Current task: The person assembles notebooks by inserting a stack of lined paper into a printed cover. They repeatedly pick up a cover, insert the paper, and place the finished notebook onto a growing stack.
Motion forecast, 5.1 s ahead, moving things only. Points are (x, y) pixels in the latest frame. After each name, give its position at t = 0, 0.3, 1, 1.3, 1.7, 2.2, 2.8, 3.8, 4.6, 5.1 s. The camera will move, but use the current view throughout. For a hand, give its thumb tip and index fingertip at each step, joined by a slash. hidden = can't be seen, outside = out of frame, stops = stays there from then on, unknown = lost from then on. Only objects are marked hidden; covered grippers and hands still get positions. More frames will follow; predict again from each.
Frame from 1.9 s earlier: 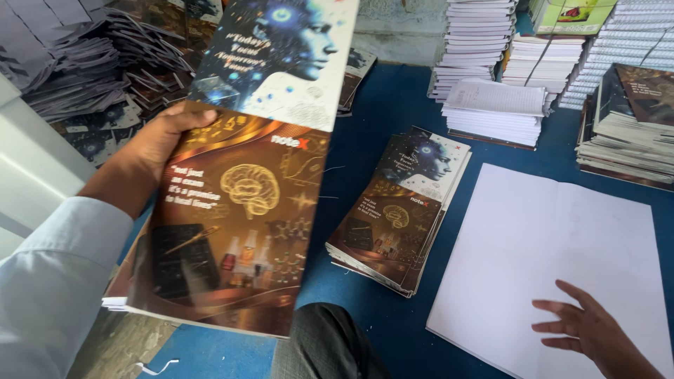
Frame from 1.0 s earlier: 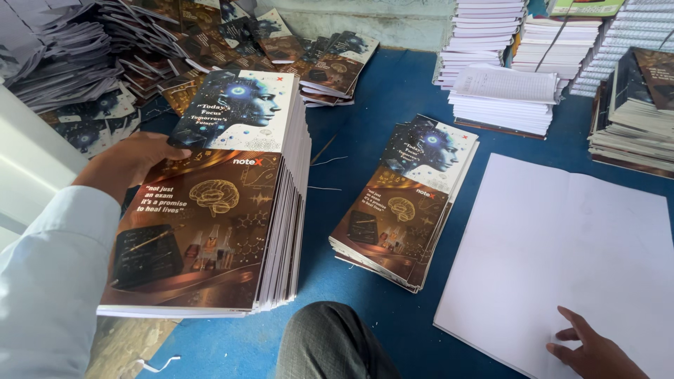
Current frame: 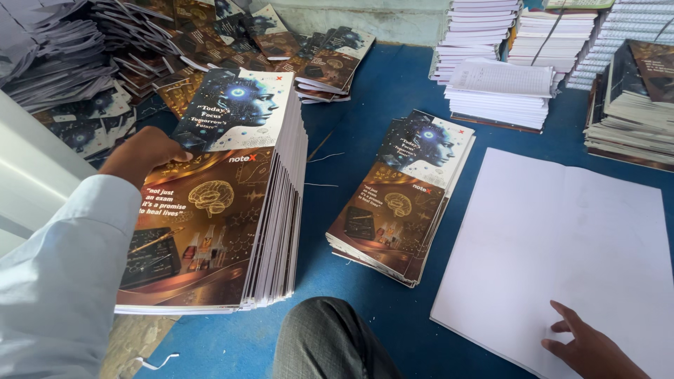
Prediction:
left hand: (187, 158)/(170, 159) (189, 161)/(173, 157) (242, 125)/(235, 107) (363, 129)/(358, 115) (433, 182)/(428, 175) (458, 247)/(455, 240) (448, 279)/(445, 276) (483, 278)/(471, 270) (482, 273)/(477, 267) (479, 270)/(471, 267)
right hand: (545, 345)/(562, 308) (547, 344)/(563, 309) (540, 341)/(552, 304) (541, 341)/(550, 302) (544, 340)/(552, 302) (549, 345)/(551, 310) (550, 346)/(551, 310) (507, 306)/(505, 300) (503, 307)/(494, 303) (505, 306)/(503, 314)

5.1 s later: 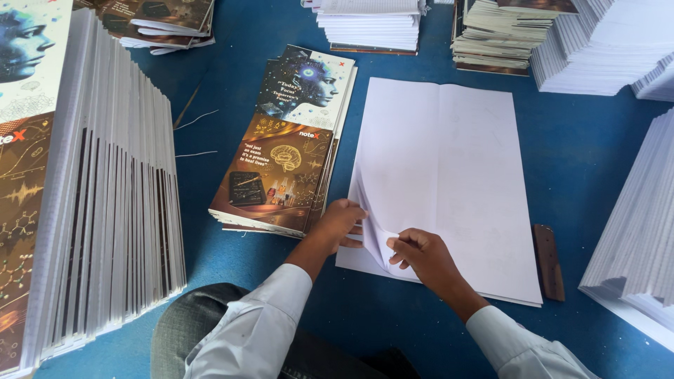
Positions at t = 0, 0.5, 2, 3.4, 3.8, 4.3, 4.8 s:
left hand: (366, 211)/(362, 208) (379, 202)/(356, 208) (361, 222)/(356, 211) (363, 222)/(356, 209) (363, 223)/(354, 207) (360, 221)/(350, 205) (357, 220)/(348, 204)
right hand: (389, 240)/(391, 247) (387, 238)/(386, 249) (647, 233)/outside outside outside outside outside

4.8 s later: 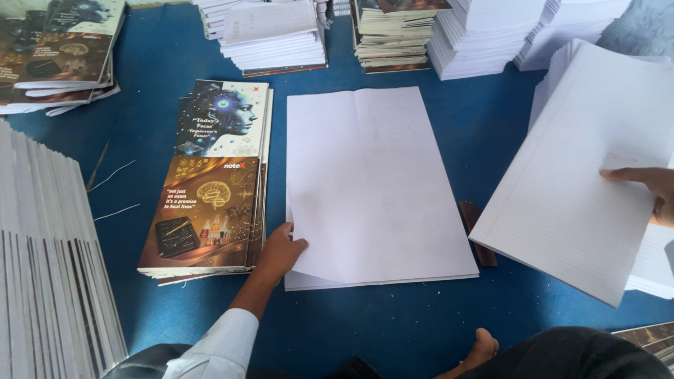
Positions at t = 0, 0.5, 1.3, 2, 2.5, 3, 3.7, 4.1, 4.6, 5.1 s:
white index sheet: (369, 181) (365, 181) (364, 190) (354, 189) (354, 189) (349, 185) (393, 174) (401, 171) (403, 176) (404, 180)
folded bundle of lined paper: (584, 174) (578, 152) (432, 177) (418, 184) (420, 185) (417, 184) (442, 188) (460, 232) (458, 250) hidden
left hand: (306, 242)/(296, 227) (305, 236)/(304, 232) (307, 262)/(300, 248) (306, 242)/(302, 247) (306, 242)/(302, 248) (341, 229)/(336, 229) (424, 225)/(417, 229) (440, 233)/(436, 236) (446, 235)/(439, 239) (360, 204)/(351, 197)
right hand: (604, 171)/(617, 178) (606, 150)/(621, 145) (448, 152)/(448, 139) (435, 163)/(437, 154) (436, 161)/(437, 153) (434, 162)/(435, 154) (435, 165)/(434, 159) (447, 156)/(437, 165) (424, 179)/(429, 171) (426, 183)/(432, 175)

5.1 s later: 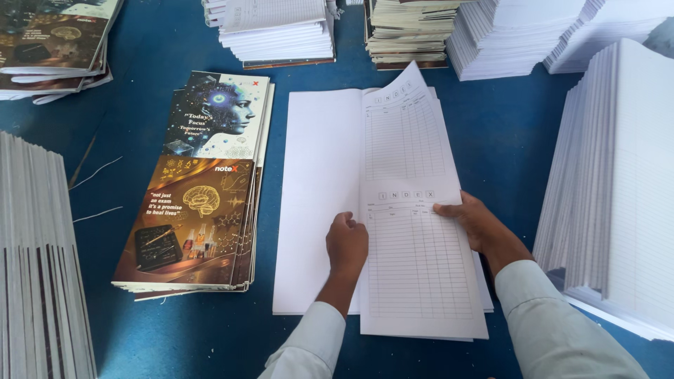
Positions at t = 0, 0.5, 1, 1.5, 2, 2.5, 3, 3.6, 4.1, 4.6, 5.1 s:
white index sheet: (409, 200) (406, 200) (402, 204) (401, 202) (400, 210) (397, 210) (400, 211) (404, 209) (406, 213) stops
printed noteX cover: (200, 173) (200, 173) (200, 173) (200, 173) (200, 173) (200, 173) (200, 173) (200, 173) (206, 186) (206, 185) (224, 187)
left hand: (359, 224)/(349, 215) (366, 224)/(371, 228) (372, 236)/(372, 230) (370, 236)/(372, 229) (369, 242)/(370, 236) (360, 233)/(368, 237) (365, 237)/(368, 237) (347, 221)/(352, 229) (258, 232)/(246, 228) (247, 246)/(235, 233) (252, 213)/(251, 215)
right hand: (434, 206)/(440, 196) (430, 204)/(434, 200) (422, 207)/(430, 202) (435, 193)/(428, 208) (418, 210)/(425, 221) (422, 211)/(425, 214) (414, 219)/(423, 218) (425, 213)/(429, 209) (429, 220)/(430, 214) stops

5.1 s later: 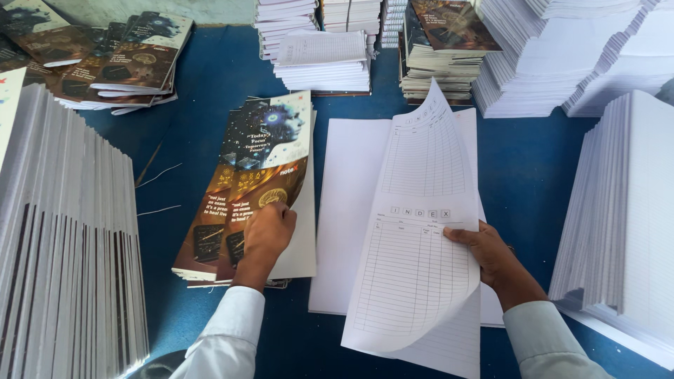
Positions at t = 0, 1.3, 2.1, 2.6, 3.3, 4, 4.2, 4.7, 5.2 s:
white index sheet: (423, 223) (444, 229) (442, 216) (453, 207) hidden hidden hidden hidden hidden
printed noteX cover: (269, 187) (377, 224) (376, 216) (388, 220) (394, 210) (399, 208) stops
left hand: (291, 212)/(288, 214) (413, 279)/(400, 281) (332, 222)/(328, 218) (343, 222)/(339, 206) (338, 217)/(344, 204) (342, 217)/(347, 204) stops
right hand: (445, 231)/(445, 225) (440, 238)/(440, 235) (433, 237)/(432, 232) (436, 235)/(430, 229) (435, 237)/(428, 228) (434, 239)/(429, 235) stops

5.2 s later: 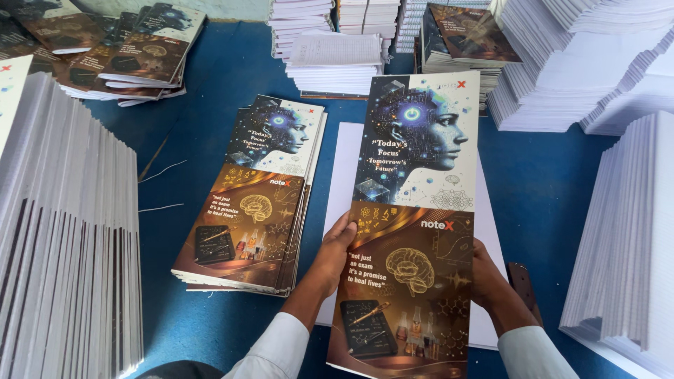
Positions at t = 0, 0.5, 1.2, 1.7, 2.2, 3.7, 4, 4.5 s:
printed noteX cover: (411, 218) (410, 216) (408, 217) (411, 218) (397, 216) outside outside outside
left hand: (352, 223)/(358, 210) (358, 223)/(362, 210) (361, 227)/(363, 211) (363, 225)/(361, 209) (355, 229)/(351, 205) outside outside outside
right hand: (441, 252)/(435, 247) (449, 245)/(445, 235) (476, 216)/(452, 220) (450, 227)/(449, 210) (463, 210)/(437, 208) (430, 240)/(423, 250) (430, 244)/(425, 255) (430, 245)/(426, 255)

